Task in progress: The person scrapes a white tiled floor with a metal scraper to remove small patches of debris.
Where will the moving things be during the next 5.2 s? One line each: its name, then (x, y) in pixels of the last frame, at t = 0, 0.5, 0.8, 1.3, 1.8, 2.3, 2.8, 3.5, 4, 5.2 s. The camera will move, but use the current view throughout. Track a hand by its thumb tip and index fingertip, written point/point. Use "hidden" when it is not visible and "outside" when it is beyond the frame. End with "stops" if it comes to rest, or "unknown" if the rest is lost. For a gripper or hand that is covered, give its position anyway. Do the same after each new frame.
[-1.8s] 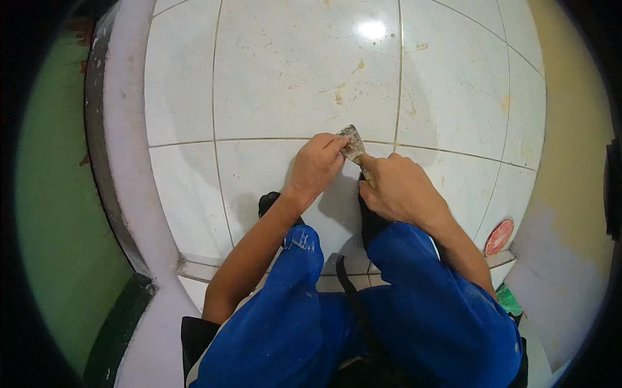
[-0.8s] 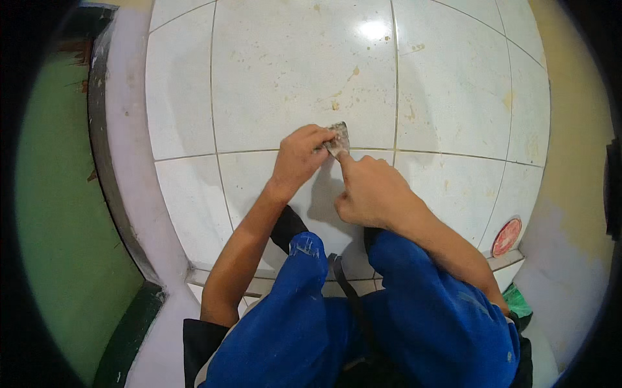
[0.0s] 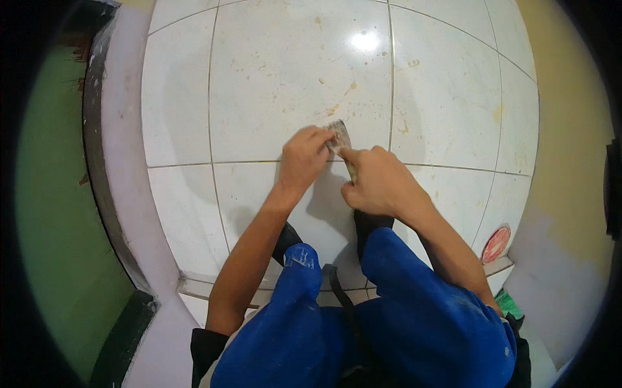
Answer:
metal scraper with pale handle: (343, 148) (345, 152) (351, 152) (356, 160) (364, 156) (362, 165) (357, 210) (333, 205) (316, 214) (301, 228)
left hand: (326, 145)/(335, 133) (329, 148)/(338, 135) (332, 148)/(343, 136) (336, 149)/(347, 141) (345, 150)/(354, 140) (304, 223)/(305, 206) (272, 237)/(282, 234) (255, 244)/(260, 237) (249, 247)/(258, 241) (243, 254)/(247, 247)
right hand: (358, 188)/(353, 157) (363, 191)/(355, 160) (361, 195)/(359, 165) (365, 195)/(363, 161) (376, 196)/(368, 163) (381, 194)/(369, 166) (384, 237)/(362, 211) (363, 239)/(347, 210) (352, 240)/(339, 221) (338, 249)/(315, 227)

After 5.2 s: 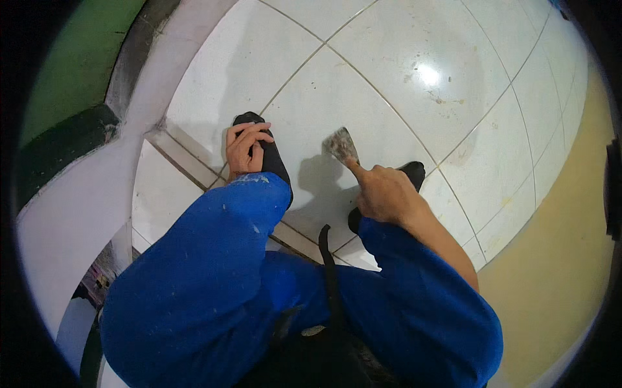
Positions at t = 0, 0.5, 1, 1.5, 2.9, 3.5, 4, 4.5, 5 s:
metal scraper with pale handle: (350, 159) (341, 171) (325, 168) (320, 142) (338, 121) (352, 123) (344, 155) (302, 125) (302, 114)
left hand: (258, 144)/(269, 140) (258, 145)/(268, 140) (258, 144)/(270, 140) (260, 144)/(271, 140) (257, 145)/(269, 142) (257, 146)/(268, 142) (258, 146)/(268, 142) (291, 127)/(293, 107) (292, 120)/(295, 108)
right hand: (371, 200)/(361, 167) (362, 208)/(351, 172) (340, 206)/(342, 184) (339, 186)/(335, 151) (354, 163)/(353, 133) (357, 158)/(359, 128) (351, 174)/(353, 143) (302, 151)/(306, 115) (310, 146)/(307, 117)

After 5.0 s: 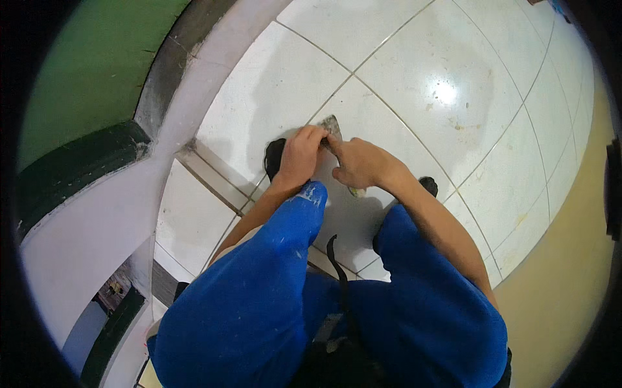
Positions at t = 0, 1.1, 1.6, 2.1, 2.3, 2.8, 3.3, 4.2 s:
metal scraper with pale handle: (333, 142) (323, 158) (297, 148) (314, 142) (322, 108) (326, 101) (329, 94) (340, 76)
left hand: (323, 147)/(326, 135) (314, 163)/(314, 150) (285, 149)/(284, 137) (304, 134)/(310, 123) (312, 105)/(319, 95) (313, 95)/(317, 85) (316, 97)/(320, 84) (325, 75)/(330, 63)
right hand: (341, 172)/(338, 144) (334, 189)/(324, 154) (312, 184)/(306, 148) (317, 188)/(319, 152) (321, 157)/(329, 115) (327, 139)/(331, 101) (339, 133)/(337, 100) (341, 114)/(346, 87)

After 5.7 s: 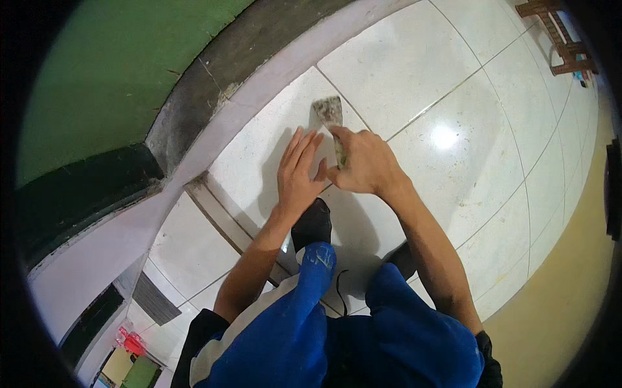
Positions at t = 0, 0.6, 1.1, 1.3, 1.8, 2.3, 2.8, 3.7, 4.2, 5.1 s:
metal scraper with pale handle: (333, 126) (328, 127) (311, 138) (304, 129) (302, 159) (306, 149) (299, 148) (406, 185) outside outside
left hand: (323, 161)/(321, 137) (331, 218)/(336, 219) (332, 220)/(336, 219) (330, 218)/(336, 218) (308, 160)/(305, 139) (304, 149)/(307, 132) (305, 154)/(307, 138) (318, 207)/(325, 187) (320, 235)/(334, 216) (475, 284)/(475, 285)
right hand: (338, 169)/(343, 132) (334, 165)/(343, 148) (322, 180)/(322, 146) (314, 177)/(315, 140) (302, 203)/(313, 180) (308, 196)/(313, 161) (297, 194)/(309, 176) (415, 221)/(415, 189) outside/(401, 387) outside

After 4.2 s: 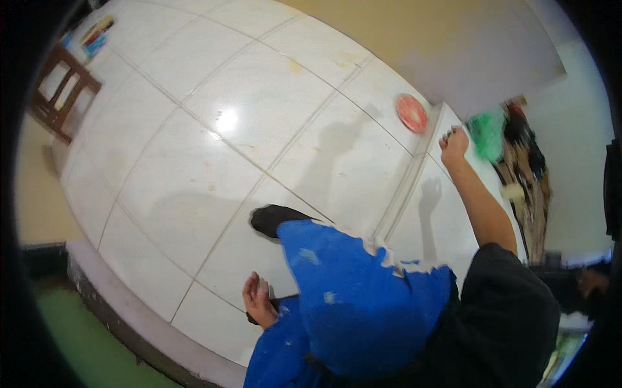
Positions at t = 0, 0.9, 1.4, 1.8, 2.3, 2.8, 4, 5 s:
metal scraper with pale handle: (453, 132) (516, 201) (524, 226) (514, 226) (438, 229) (421, 237) (380, 217) (220, 275)
left hand: (263, 286)/(249, 276) (172, 270)/(192, 232) (265, 331)/(308, 245) (300, 377)/(339, 292) (305, 337)/(311, 281) (372, 281)/(372, 237) (327, 268)/(352, 234) (194, 250)/(196, 231)
right hand: (451, 125)/(450, 127) (511, 198)/(511, 204) (518, 220)/(519, 227) (512, 226)/(516, 229) (430, 260)/(432, 238) (412, 270)/(414, 253) (378, 248)/(372, 233) (280, 348)/(261, 298)

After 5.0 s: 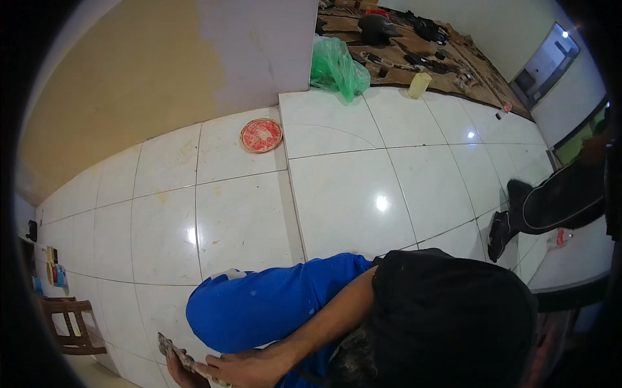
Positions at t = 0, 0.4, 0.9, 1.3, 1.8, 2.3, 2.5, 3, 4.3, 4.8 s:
metal scraper with pale handle: (186, 359) (192, 363) outside (267, 377) (235, 367) (260, 379) outside (243, 383) (223, 365) (215, 355)
left hand: (173, 354)/(174, 343) (196, 364)/(196, 355) (242, 387)/(244, 383) (267, 380)/(272, 376) (235, 366)/(246, 361) (260, 382)/(271, 374) outside/(251, 381) (241, 384)/(252, 378) (223, 366)/(234, 363) (214, 357)/(227, 356)
right hand: (237, 386)/(199, 362) (242, 380)/(205, 363) (254, 360)/(198, 348) (168, 274)/(154, 258) (172, 292)/(164, 286) (221, 280)/(223, 278) (227, 279)/(225, 279) stops

